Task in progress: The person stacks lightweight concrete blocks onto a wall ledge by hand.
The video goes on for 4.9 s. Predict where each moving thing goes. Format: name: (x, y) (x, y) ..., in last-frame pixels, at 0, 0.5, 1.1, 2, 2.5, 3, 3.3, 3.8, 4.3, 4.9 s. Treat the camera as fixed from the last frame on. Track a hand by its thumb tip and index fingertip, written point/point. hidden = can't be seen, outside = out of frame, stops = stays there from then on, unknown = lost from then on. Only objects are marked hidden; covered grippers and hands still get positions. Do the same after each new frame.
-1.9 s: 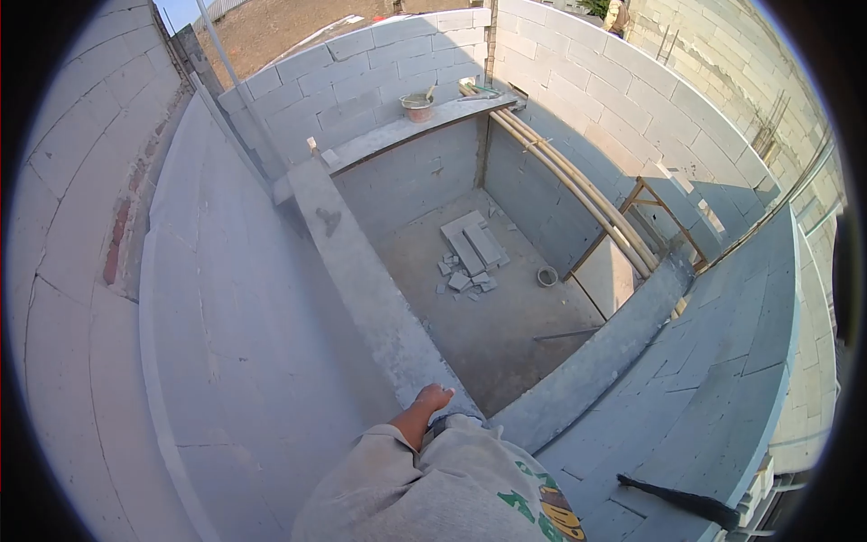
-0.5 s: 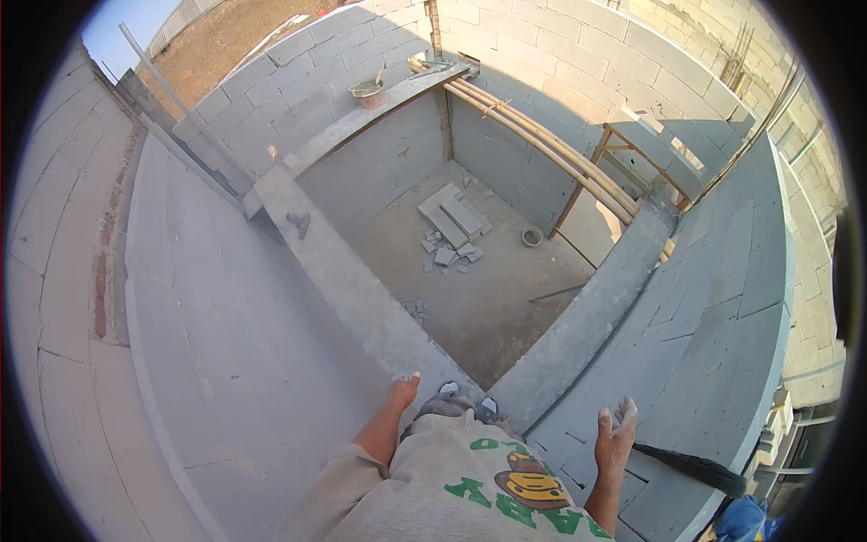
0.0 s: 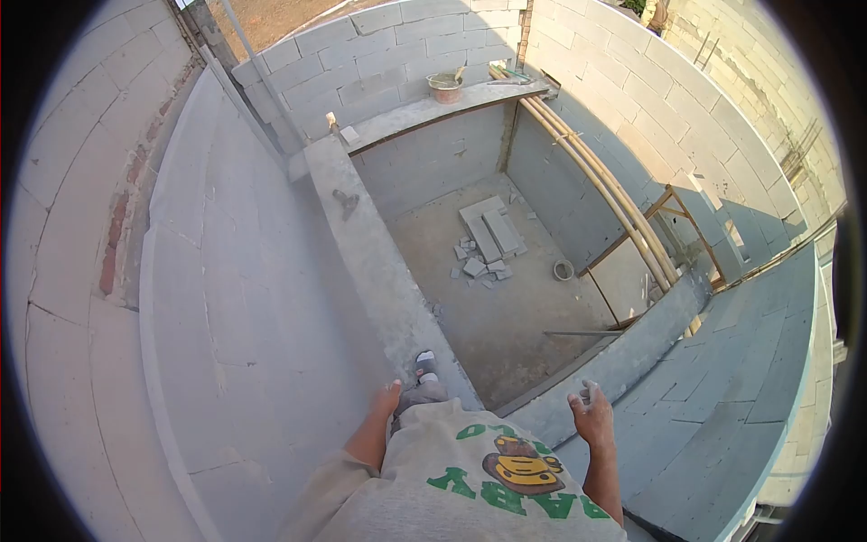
small white block offcut: (349, 135) (349, 135) (349, 135) (349, 135) (349, 135) (349, 135) (351, 135) (370, 145) (371, 180) (389, 213)
left hand: (398, 380)/(392, 388) (314, 300)/(315, 312) (276, 231)/(278, 241) (276, 115)/(275, 122) (297, 78)/(297, 84) (346, 89)/(347, 93) (348, 92)/(349, 94) (349, 97)/(352, 97) (356, 104)/(359, 104) (358, 99)/(358, 98)
right hand: (573, 398)/(587, 382) (497, 359)/(508, 363) (395, 149)/(406, 152) (358, 141)/(364, 148) (348, 85)/(356, 88) (350, 118)/(357, 115) (348, 136)/(351, 132) (364, 140)/(372, 138) (365, 169)/(374, 174) (375, 189)/(377, 194)

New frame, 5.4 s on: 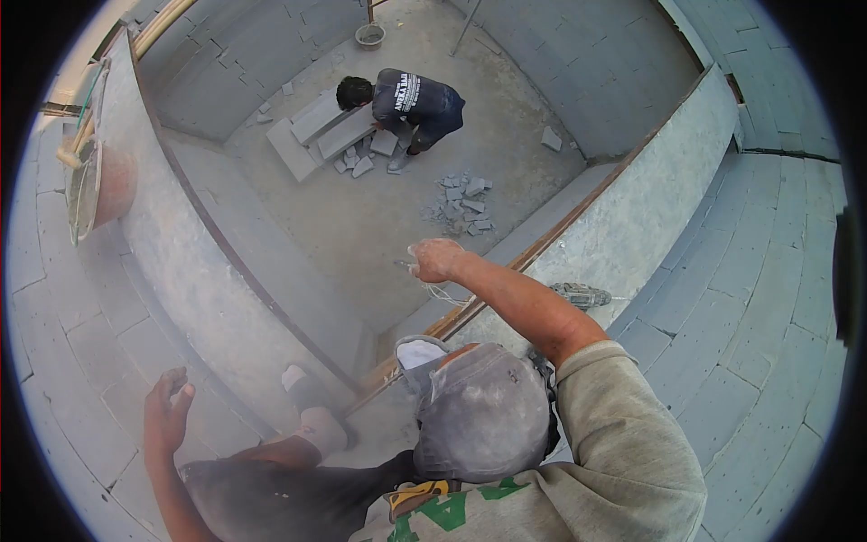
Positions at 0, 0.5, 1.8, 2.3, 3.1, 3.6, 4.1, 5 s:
lightweight concrete block: (345, 133) (345, 133) (345, 133) (345, 133) (314, 248) (333, 281) (255, 257) (214, 349)
left hand: (187, 386)/(180, 371) (216, 305)/(208, 289) (226, 320)/(210, 305) (253, 294)/(231, 283) (286, 297)/(305, 281) (330, 345)/(350, 330) (275, 301)/(323, 272) (231, 378)/(255, 365)
right hand: (417, 269)/(420, 255) (453, 267)/(456, 247) (343, 222)/(318, 194) (349, 217)/(328, 177) (278, 202)/(307, 195) (311, 245)/(333, 232) (261, 303)/(225, 233) (199, 337)/(189, 313)

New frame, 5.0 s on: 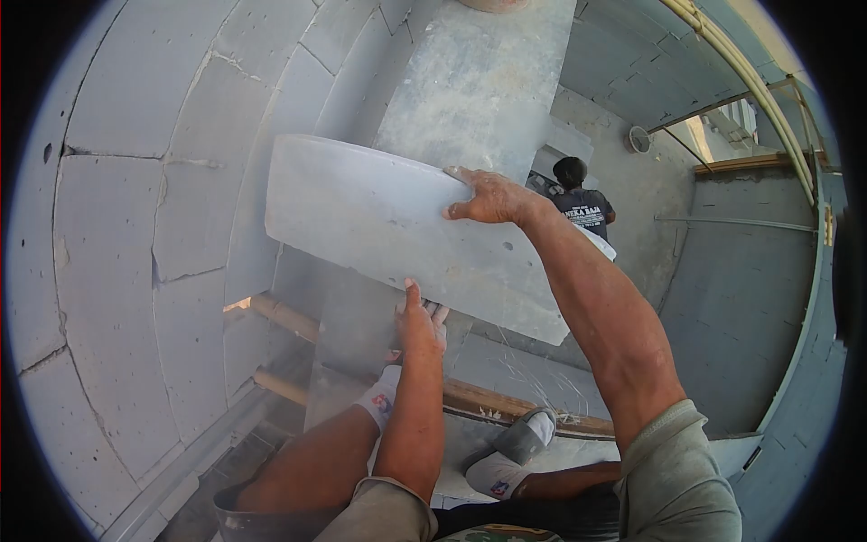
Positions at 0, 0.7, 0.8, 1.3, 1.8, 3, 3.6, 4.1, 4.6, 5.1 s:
lightweight concrete block: (427, 233) (520, 249) (488, 241) (493, 249) (488, 252) (475, 244) (475, 242) (468, 241) (463, 237) (458, 236)
left hand: (406, 278)/(418, 284) (411, 272)/(403, 281) (416, 269)/(396, 280) (418, 268)/(392, 274) (423, 269)/(397, 274) (419, 269)/(391, 274) (422, 269)/(405, 277) (422, 270)/(395, 274) stops
right hand: (450, 216)/(452, 173) (604, 272)/(623, 246) (633, 305)/(650, 283) (609, 366)/(617, 357) (607, 367)/(613, 358) (614, 353)/(623, 332) (619, 335)/(634, 303) (608, 353)/(619, 329) (607, 349)/(618, 325) (615, 344)/(630, 315)

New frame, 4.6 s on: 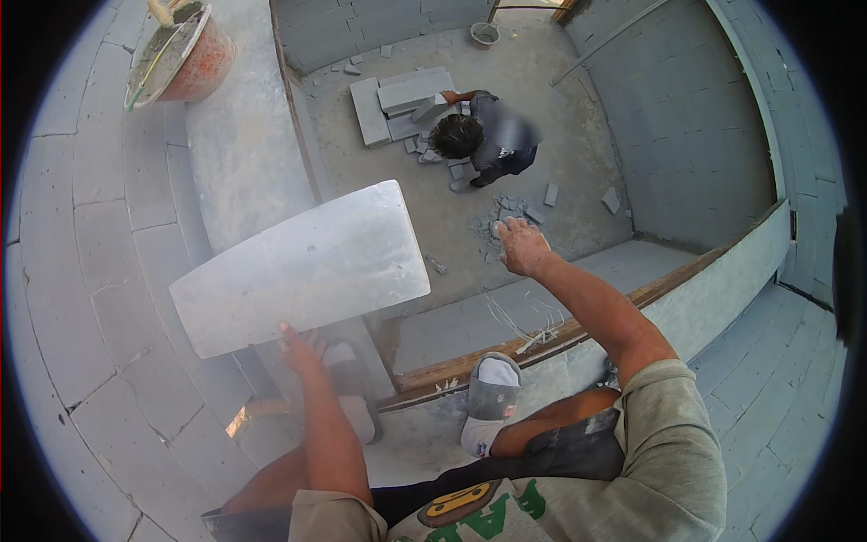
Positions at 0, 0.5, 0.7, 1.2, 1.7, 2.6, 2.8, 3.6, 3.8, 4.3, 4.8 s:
lightweight concrete block: (306, 270) (306, 271) (307, 271) (306, 270) (409, 243) stops
lightweight concrete block: (431, 110) (431, 110) (431, 110) (431, 110) (527, 133) outside outside (221, 356) (247, 321) (263, 300) (276, 285)
left hand: (282, 322)/(283, 334) (282, 322)/(283, 334) (280, 322)/(290, 330) (297, 329)/(317, 330) (411, 299)/(439, 308) (546, 279)/(593, 269) (485, 254)/(540, 230) (210, 384)/(223, 369) (221, 361)/(231, 361) (228, 358)/(232, 360) (222, 343)/(210, 362)
right hand: (506, 257)/(502, 227) (511, 247)/(504, 210) (513, 247)/(510, 208) (492, 230)/(513, 183) (552, 131)/(623, 121) unknown

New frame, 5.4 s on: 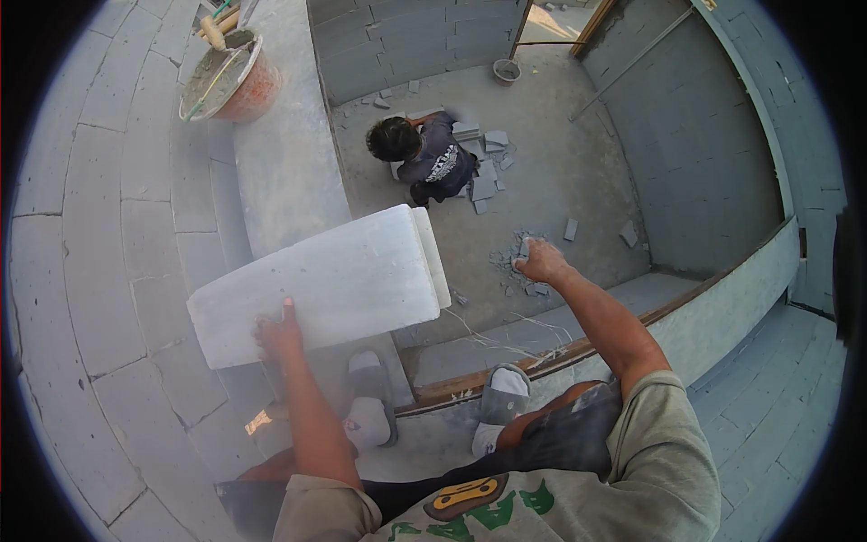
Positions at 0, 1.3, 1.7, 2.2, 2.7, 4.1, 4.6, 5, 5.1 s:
lightweight concrete block: (318, 289) (417, 259) stops
lightweight concrete block: hidden (507, 182) (593, 216) (679, 409) (389, 305) (282, 304) (316, 293) (322, 288) (321, 288)
left hand: (290, 301)/(255, 320) (292, 301)/(261, 315) (478, 269)/(476, 259) (461, 285)/(480, 286) (225, 305)/(232, 322) (309, 258)/(274, 253) stops
right hand: (516, 263)/(530, 241) (524, 194)/(569, 147) (627, 237)/(669, 103) unknown

